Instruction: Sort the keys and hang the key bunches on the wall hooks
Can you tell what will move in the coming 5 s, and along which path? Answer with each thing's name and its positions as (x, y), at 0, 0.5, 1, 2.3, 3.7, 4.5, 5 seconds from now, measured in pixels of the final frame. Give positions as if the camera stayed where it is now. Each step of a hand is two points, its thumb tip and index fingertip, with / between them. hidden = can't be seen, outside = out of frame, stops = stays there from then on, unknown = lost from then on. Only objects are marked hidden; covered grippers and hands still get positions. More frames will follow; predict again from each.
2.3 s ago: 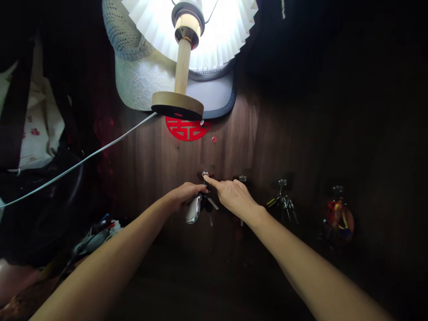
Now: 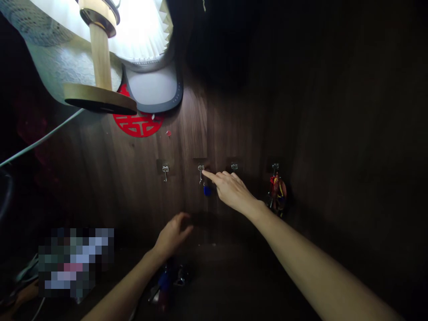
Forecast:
small blue key fob: (207, 190) (200, 179) (203, 261) stops
keys with multicoloured cord: (278, 192) (278, 192) (278, 192) hidden hidden (248, 253) (215, 289)
small yellow-headed key: (227, 185) (227, 185) (227, 185) (230, 180) (173, 250) stops
bunch of silver keys: (238, 188) (238, 188) (238, 188) (236, 180) (189, 257) stops
left hand: (191, 227)/(191, 220) (206, 178)/(210, 181) (214, 221)/(214, 212) (254, 187)/(250, 185) unknown
right hand: (221, 184)/(203, 172) (218, 181)/(202, 171) (256, 181)/(244, 173) (257, 178)/(238, 169) (302, 187)/(288, 176) (295, 187)/(280, 169) (259, 280)/(240, 266)

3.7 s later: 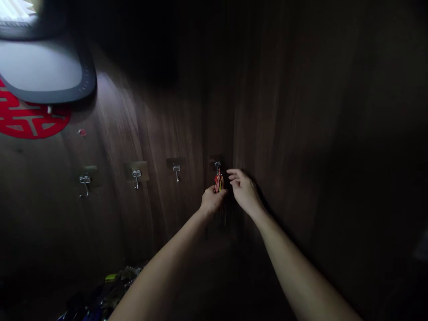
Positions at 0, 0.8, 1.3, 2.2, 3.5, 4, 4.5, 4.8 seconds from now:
keys with multicoloured cord: hidden (193, 258) (155, 312) (155, 312) (155, 312) (155, 312) (153, 315) (142, 316)
right hand: (235, 183)/(224, 173) (230, 183)/(218, 168) (195, 289)/(179, 279) (159, 317)/(156, 308) (145, 279)/outside (140, 302)/(144, 305) (165, 314)/(155, 300) outside

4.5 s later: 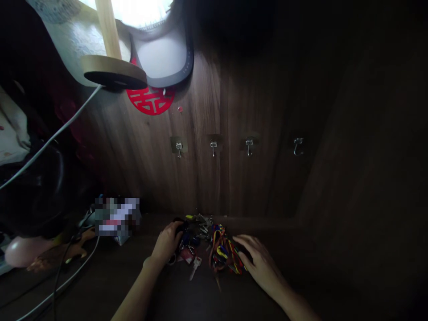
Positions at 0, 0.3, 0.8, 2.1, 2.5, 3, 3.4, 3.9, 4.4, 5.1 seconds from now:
key bunch with large silver fob: (175, 241) (162, 255) (167, 247) stops
keys with multicoloured cord: (225, 251) (219, 247) (232, 241) (234, 235) (234, 235) (234, 235) (234, 235) (246, 233) (245, 228) (252, 230)
small yellow-headed key: (190, 218) (190, 218) (190, 218) (182, 177) (179, 162) (181, 166) stops
bunch of silver keys: (204, 225) (204, 225) (204, 225) (204, 225) (204, 225) (204, 225) (204, 225) (204, 225) (204, 225) (225, 264)
left hand: (179, 232)/(184, 225) (188, 234)/(193, 229) (180, 229)/(181, 228) (178, 172)/(178, 174) (176, 156)/(177, 158) (178, 167)/(178, 166) (197, 214)/(201, 213) (217, 250)/(218, 244) (245, 271)/(244, 246) (225, 271)/(228, 251)
right hand: (240, 252)/(231, 241) (227, 272)/(215, 252) (235, 247)/(231, 247) (240, 244)/(236, 245) (240, 244)/(235, 244) (241, 243)/(235, 244) (240, 243)/(237, 246) (255, 238)/(251, 238) (249, 240)/(244, 236) (244, 241)/(238, 239)

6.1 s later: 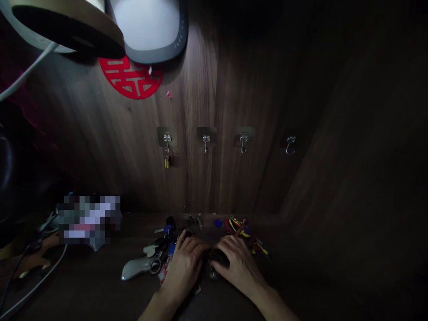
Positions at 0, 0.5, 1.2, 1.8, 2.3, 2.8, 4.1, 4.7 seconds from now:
key bunch with red tag and blue fob: (167, 272) (167, 272) (185, 272) (178, 267) stops
small dark key on ring: hidden hidden hidden (211, 242) (221, 246) (218, 246) (168, 154) (170, 162)
left hand: (198, 255)/(213, 248) (205, 252)/(208, 254) (186, 228)/(186, 232) (216, 234)/(213, 239) (225, 243)/(228, 253) (222, 242)/(219, 246) (170, 155)/(167, 149) (171, 177)/(164, 166)
right hand: (216, 260)/(215, 254) (218, 251)/(215, 255) (220, 250)/(216, 255) (222, 247)/(220, 244) (234, 237)/(230, 238) (232, 237)/(228, 238) (227, 241)/(223, 244) (227, 241)/(223, 244)

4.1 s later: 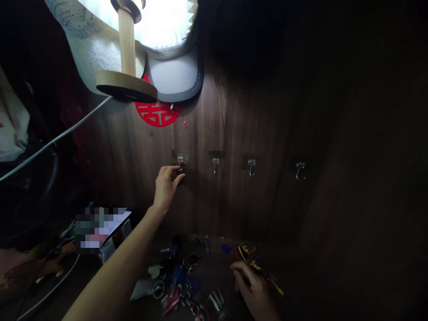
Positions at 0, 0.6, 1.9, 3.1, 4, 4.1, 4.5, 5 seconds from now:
key bunch with red tag and blue fob: (183, 296) (183, 296) (194, 306) (194, 305) (183, 301) stops
bunch of silver keys: (218, 303) (218, 303) (217, 305) (221, 286) stops
left hand: (182, 175)/(180, 169) (181, 195)/(176, 184) (197, 284)/(203, 289) (199, 274)/(200, 281) (188, 261)/(186, 267) (188, 265)/(187, 266) (188, 279)/(193, 264) (199, 248)/(202, 240)
right hand: (235, 271)/(230, 273) (234, 271)/(229, 274) (226, 301)/(218, 301) (226, 282)/(223, 288) stops

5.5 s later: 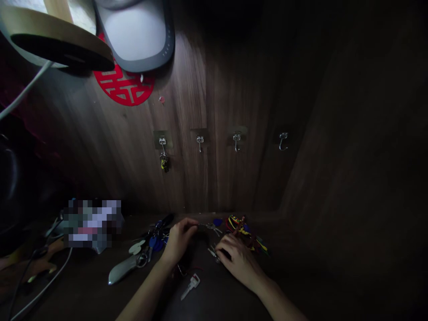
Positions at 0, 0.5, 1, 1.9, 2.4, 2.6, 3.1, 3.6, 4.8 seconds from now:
small bunch of dark metal keys: (206, 228) (201, 234) (190, 229) (178, 215) (162, 161) (162, 159) (164, 161) (165, 166) (165, 166)
left hand: (196, 227)/(199, 226) (195, 234)/(194, 234) (184, 227)/(185, 229) (175, 206)/(177, 208) (153, 152)/(153, 153) (157, 151)/(156, 153) (157, 160)/(159, 159) (159, 186)/(161, 183) (197, 252)/(205, 245)
right hand: (220, 250)/(216, 255) (207, 250)/(204, 239) (197, 227)/(197, 235) (200, 232)/(196, 235) (199, 236)/(195, 240) (200, 236)/(195, 240) (201, 233)/(196, 238) (204, 231)/(199, 236) (205, 235)/(198, 231)

